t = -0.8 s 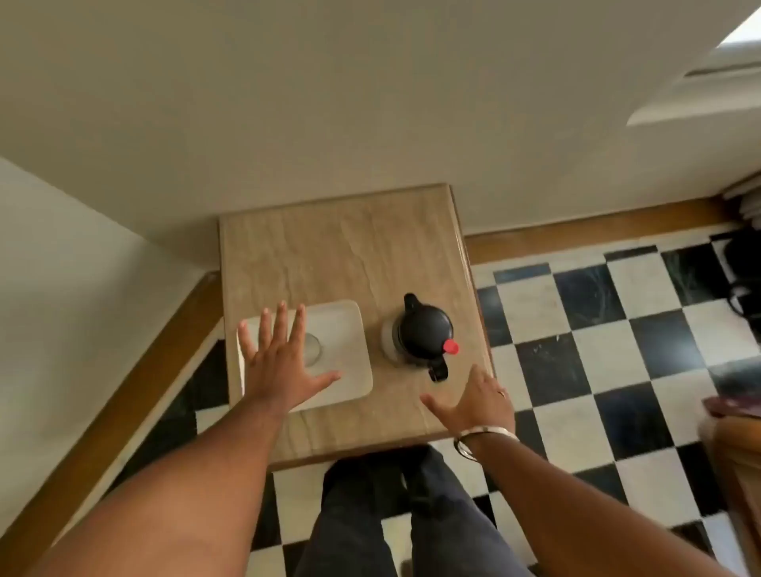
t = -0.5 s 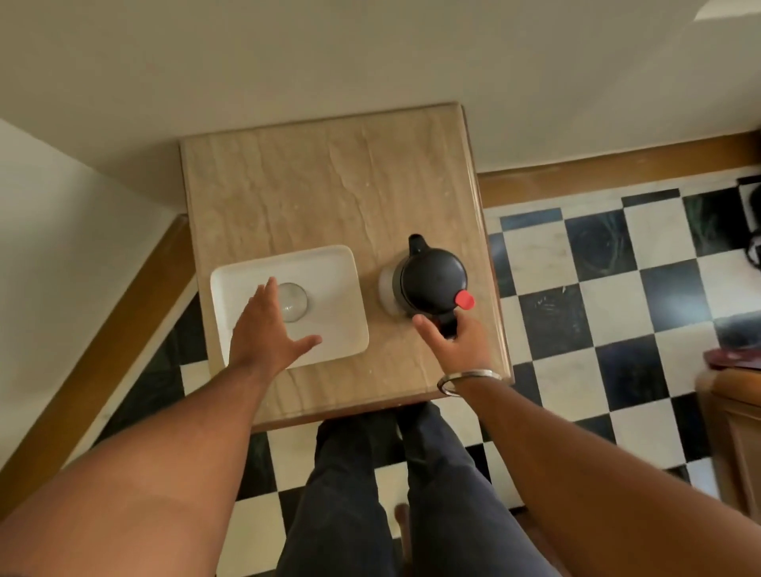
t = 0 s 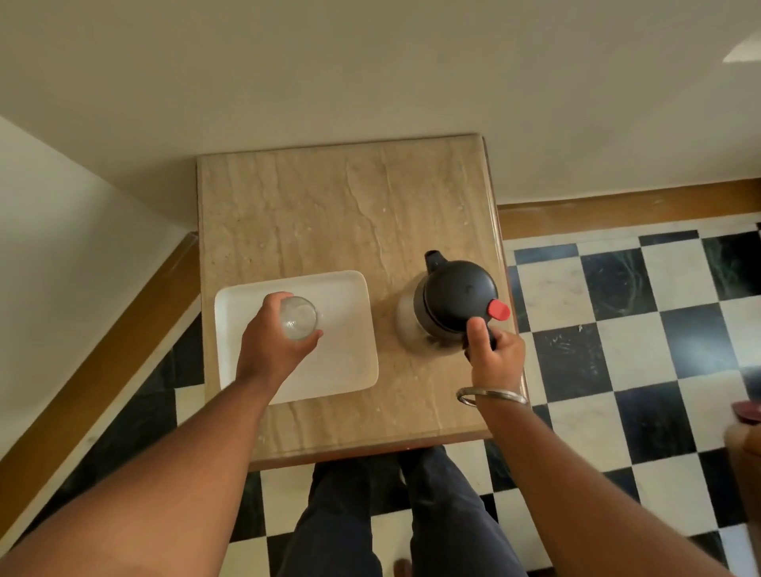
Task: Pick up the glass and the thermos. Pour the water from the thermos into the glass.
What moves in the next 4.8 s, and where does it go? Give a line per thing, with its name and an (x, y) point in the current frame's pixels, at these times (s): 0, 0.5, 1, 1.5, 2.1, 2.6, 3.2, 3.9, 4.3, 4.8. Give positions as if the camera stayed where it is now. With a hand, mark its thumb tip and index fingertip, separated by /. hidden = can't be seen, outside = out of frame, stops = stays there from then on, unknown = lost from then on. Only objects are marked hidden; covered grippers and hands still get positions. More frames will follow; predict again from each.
small clear drinking glass: (297, 318) (319, 297) (266, 253) (231, 230) (199, 147) (155, 91) outside hidden hidden outside
steel thermos with black lid and red button: (448, 305) (492, 294) (488, 292) (412, 219) outside hidden hidden hidden hidden hidden
left hand: (322, 333)/(290, 299) (352, 321)/(311, 267) (331, 280)/(286, 196) (331, 271)/(262, 183) (324, 210)/(226, 105) (318, 176)/(193, 44) (373, 120)/outside (383, 105)/outside (371, 126)/outside (381, 146)/outside
right hand: (470, 319)/(468, 354) (540, 289)/(539, 348) (542, 229)/(557, 304) (254, 50)/(488, 193) unknown

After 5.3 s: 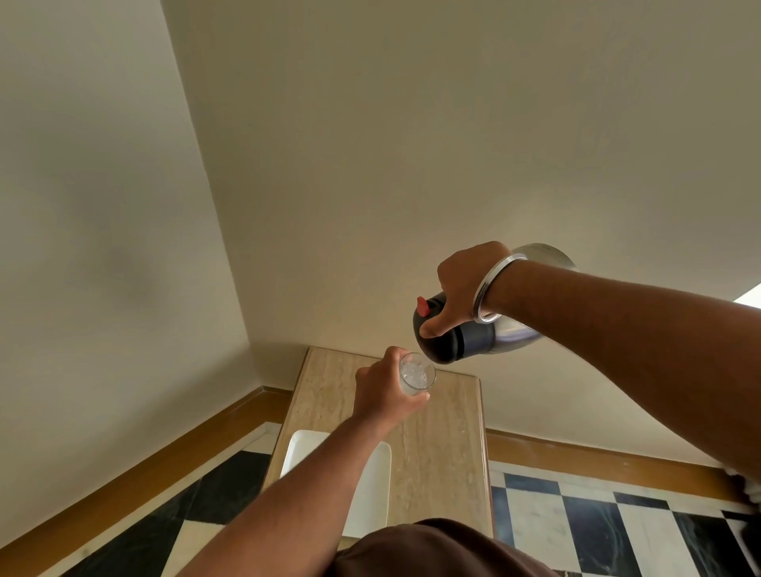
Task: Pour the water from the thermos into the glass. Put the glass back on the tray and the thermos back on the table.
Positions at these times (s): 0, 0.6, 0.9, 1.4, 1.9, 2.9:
small clear drinking glass: (415, 374) (408, 370) (398, 372) (385, 411) (359, 453) (345, 475)
steel thermos with black lid and red button: (492, 309) (481, 335) (472, 367) (435, 454) (452, 474) (437, 482)
left hand: (432, 390)/(407, 356) (425, 387)/(400, 353) (416, 392)/(391, 356) (404, 428)/(381, 389) (377, 468)/(357, 434) (355, 492)/(344, 456)
right hand: (418, 333)/(462, 304) (419, 336)/(464, 319) (434, 328)/(478, 348) (455, 424)/(454, 468) (477, 469)/(469, 510) (476, 513)/(444, 508)

